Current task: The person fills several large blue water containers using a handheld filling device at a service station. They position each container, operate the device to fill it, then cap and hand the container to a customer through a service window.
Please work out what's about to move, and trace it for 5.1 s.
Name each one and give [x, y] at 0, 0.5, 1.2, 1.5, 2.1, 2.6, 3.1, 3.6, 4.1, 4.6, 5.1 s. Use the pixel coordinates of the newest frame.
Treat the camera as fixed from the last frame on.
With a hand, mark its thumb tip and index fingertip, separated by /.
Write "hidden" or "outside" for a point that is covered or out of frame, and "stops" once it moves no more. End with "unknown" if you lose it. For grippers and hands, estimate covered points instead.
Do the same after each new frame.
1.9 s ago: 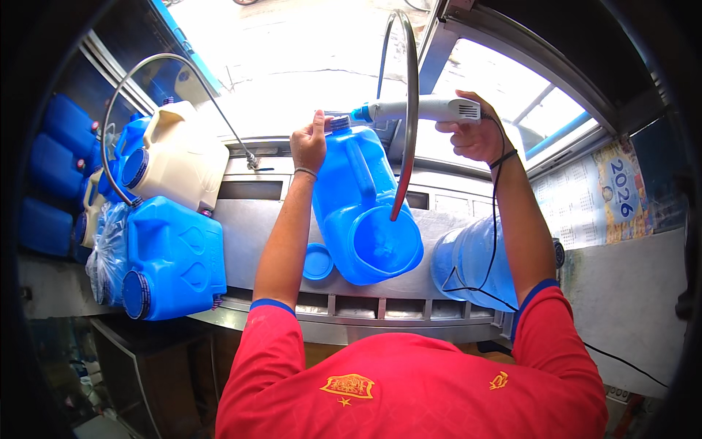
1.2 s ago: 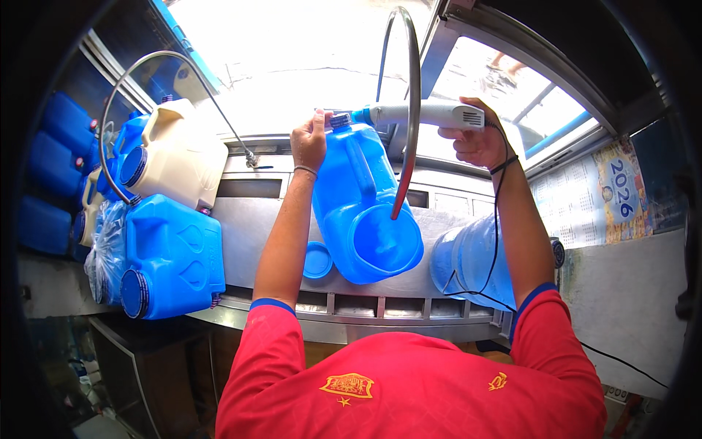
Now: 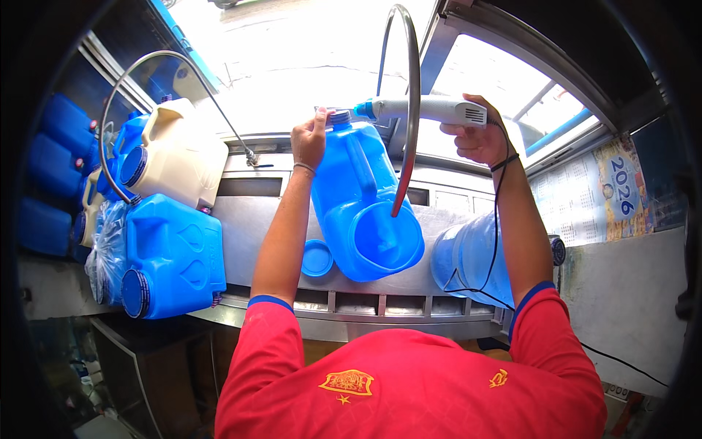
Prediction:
white heat gun with blue nozzle: [426, 108] [426, 119] [424, 123] [434, 128] [529, 194] [621, 295] [574, 306] [560, 280] [559, 267] [559, 270] [557, 258]
blue water jerrycan with light blue lid: [362, 201] [363, 200] [358, 199] [355, 201] [357, 200] [358, 201] [357, 204] stops
left hand: [322, 111]/[327, 112] [318, 111]/[326, 113] [348, 113]/[346, 113] [352, 117]/[333, 117] [342, 116]/[330, 119] [354, 121]/[350, 113] [345, 122]/[331, 121] [343, 123]/[321, 122] [339, 114]/[323, 125] [328, 108]/[307, 119] [311, 242]/[300, 228]
right hand: [470, 93]/[439, 115] [471, 103]/[439, 122] [469, 111]/[435, 128] [478, 119]/[447, 135] [571, 218]/[533, 223] [608, 349]/[599, 326] [571, 330]/[574, 313] [554, 305]/[559, 292] [550, 290]/[561, 279] [550, 292]/[562, 281] [550, 281]/[562, 267]

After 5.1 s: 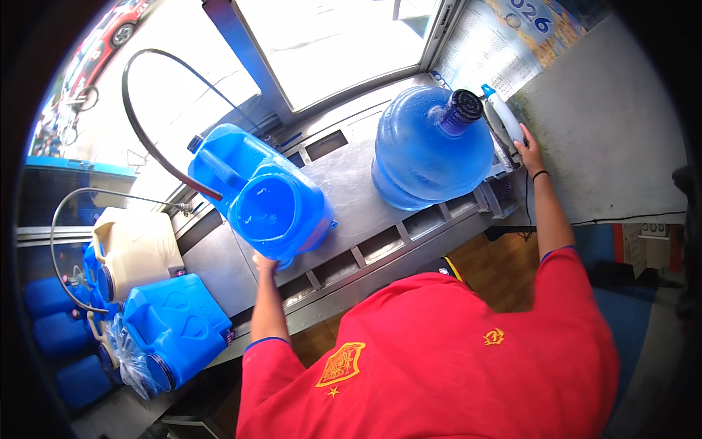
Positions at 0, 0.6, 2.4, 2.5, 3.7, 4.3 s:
round light blue lid: [279, 262] [250, 268] [326, 192] [321, 186] [326, 189] [320, 192]
left hand: [273, 240]/[259, 234] [263, 254]/[230, 257] [283, 200]/[228, 174] [281, 196]/[224, 177] [279, 206]/[231, 173] [276, 216]/[224, 177]
right hand: [515, 142]/[519, 122] [527, 144]/[533, 130] [489, 191]/[491, 184] [488, 191]/[490, 185] [489, 188]/[490, 184] [492, 180]/[490, 177]

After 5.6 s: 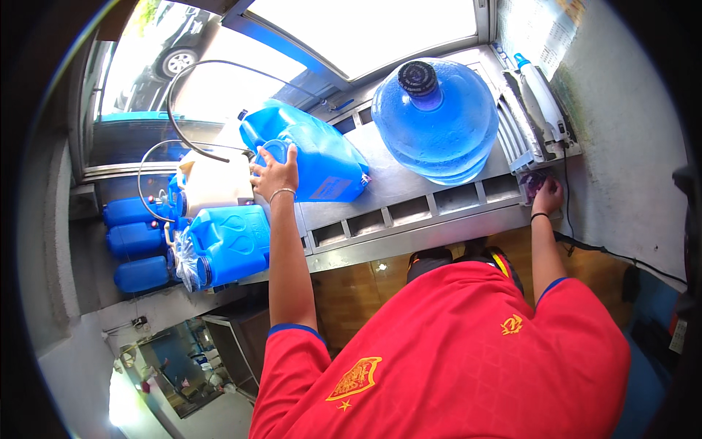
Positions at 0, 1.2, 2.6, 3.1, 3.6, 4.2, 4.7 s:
purple plastic shrink seal: [534, 189] [438, 209] [395, 231] [386, 216] [374, 212] [320, 183] [293, 147]
left hand: [293, 149]/[257, 150] [299, 174]/[281, 133] [297, 145]/[261, 147] [302, 166]/[274, 136] [309, 196]/[282, 176] [301, 211]/[289, 194] [269, 178]/[265, 165]
right hand: [547, 175]/[550, 178] [447, 202]/[457, 201] [385, 225]/[389, 218] [387, 201]/[384, 192] [344, 206]/[338, 193] [315, 186]/[302, 175] [302, 144]/[302, 137]

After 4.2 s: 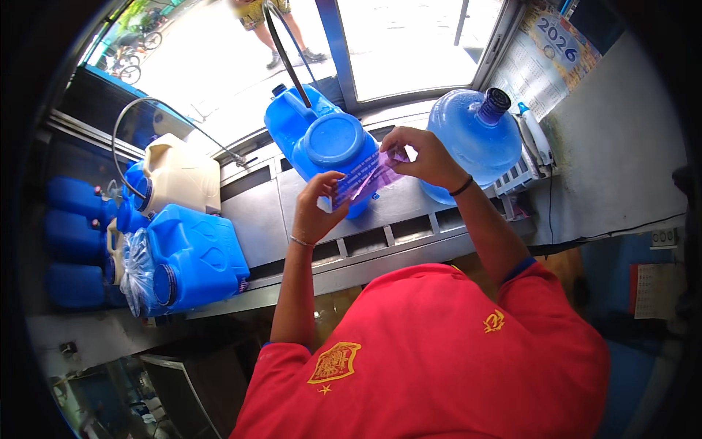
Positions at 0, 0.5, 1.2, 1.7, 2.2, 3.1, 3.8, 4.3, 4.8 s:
purple plastic shrink seal: [367, 176] [336, 136] [340, 138] [345, 152] stops
blue water jerrycan with dark sealed lid: [195, 258] [195, 258] [195, 258] [195, 258] [199, 253] [241, 272] [373, 264] [389, 240] [403, 232]
left hand: [348, 201]/[342, 177] [312, 158]/[307, 143] [351, 147]/[306, 113] [228, 333]/[222, 328] [240, 373]/[236, 367] [284, 316]/[239, 304] [365, 336]/[320, 298] [387, 305]/[354, 279] [401, 292]/[369, 264]
right hand: [392, 167]/[384, 152] [369, 128]/[369, 122] [417, 165]/[409, 159] [318, 265]/[321, 266] [156, 217]/[163, 229] [183, 266]/[202, 271] [379, 223]/[366, 241] [477, 122]/[501, 111] [471, 89]/[487, 84]

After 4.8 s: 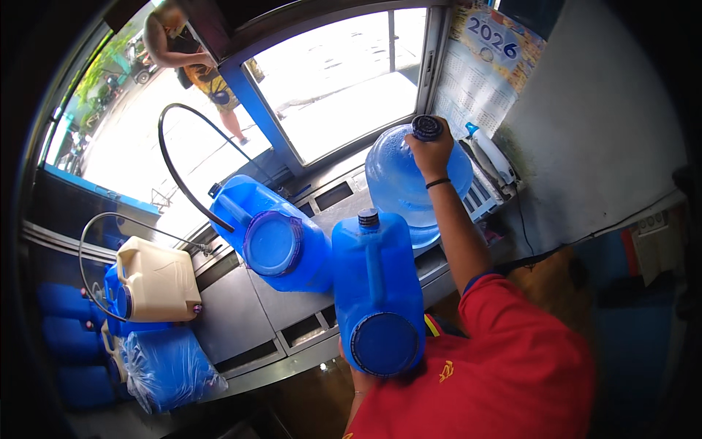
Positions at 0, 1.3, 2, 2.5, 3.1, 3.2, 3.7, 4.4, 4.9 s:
blue water jerrycan with dark sealed lid: [377, 291] [372, 233] [367, 224] [359, 192] [329, 143] [332, 144] [329, 103] [332, 84] [349, 28]
round translucent blue water bottle: [415, 181] [417, 136] stops
metal-framed sliding window: [342, 82] [337, 90] [312, 93] [218, 140] [213, 136] [213, 136] [213, 136] [213, 136] [223, 137]
coins: hidden hidden hidden hidden [309, 54] [309, 54] [328, 70] hidden hidden
left hand: [387, 353]/[349, 335] [395, 304]/[369, 300] [402, 291]/[379, 280] [400, 256]/[385, 246] [381, 202]/[331, 206] [381, 199]/[320, 203] [369, 144]/[306, 147] [359, 109]/[309, 109] [284, 101]/[269, 120]
right hand: [408, 133]/[424, 121] [414, 69]/[429, 73] [374, 51]/[379, 56] [280, 78]/[298, 81] [323, 141]/[328, 132] [321, 120]/[323, 115] [337, 56]/[318, 60] [421, 252]/[437, 258] [436, 263]/[436, 267]

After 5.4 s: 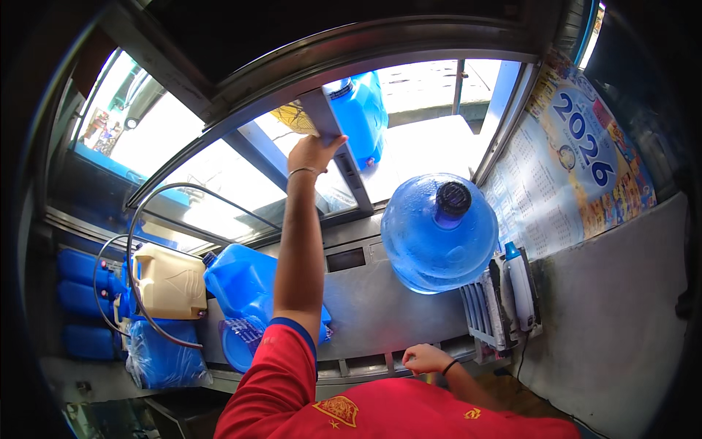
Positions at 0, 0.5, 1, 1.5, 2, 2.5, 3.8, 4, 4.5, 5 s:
white heat gun with blue nozzle: [520, 286] [520, 286] [520, 286] [520, 286] [520, 286] [520, 286] [520, 286] [520, 286] [520, 286] [517, 261]
metal-framed sliding window: [252, 176] [339, 150] [366, 150] stops
left hand: [347, 138]/[332, 148] [468, 111]/[452, 116] [465, 216]/[467, 212] outside outside outside outside outside outside [253, 374]/[240, 360]
right hand: [407, 365]/[408, 366] [432, 365]/[430, 363] [427, 374]/[425, 373] [313, 415]/[317, 410] [200, 415]/[200, 414] [169, 365]/[171, 366] [218, 405]/[220, 407] [303, 420]/[309, 418] [421, 380]/[429, 370] [514, 285]/[530, 269]

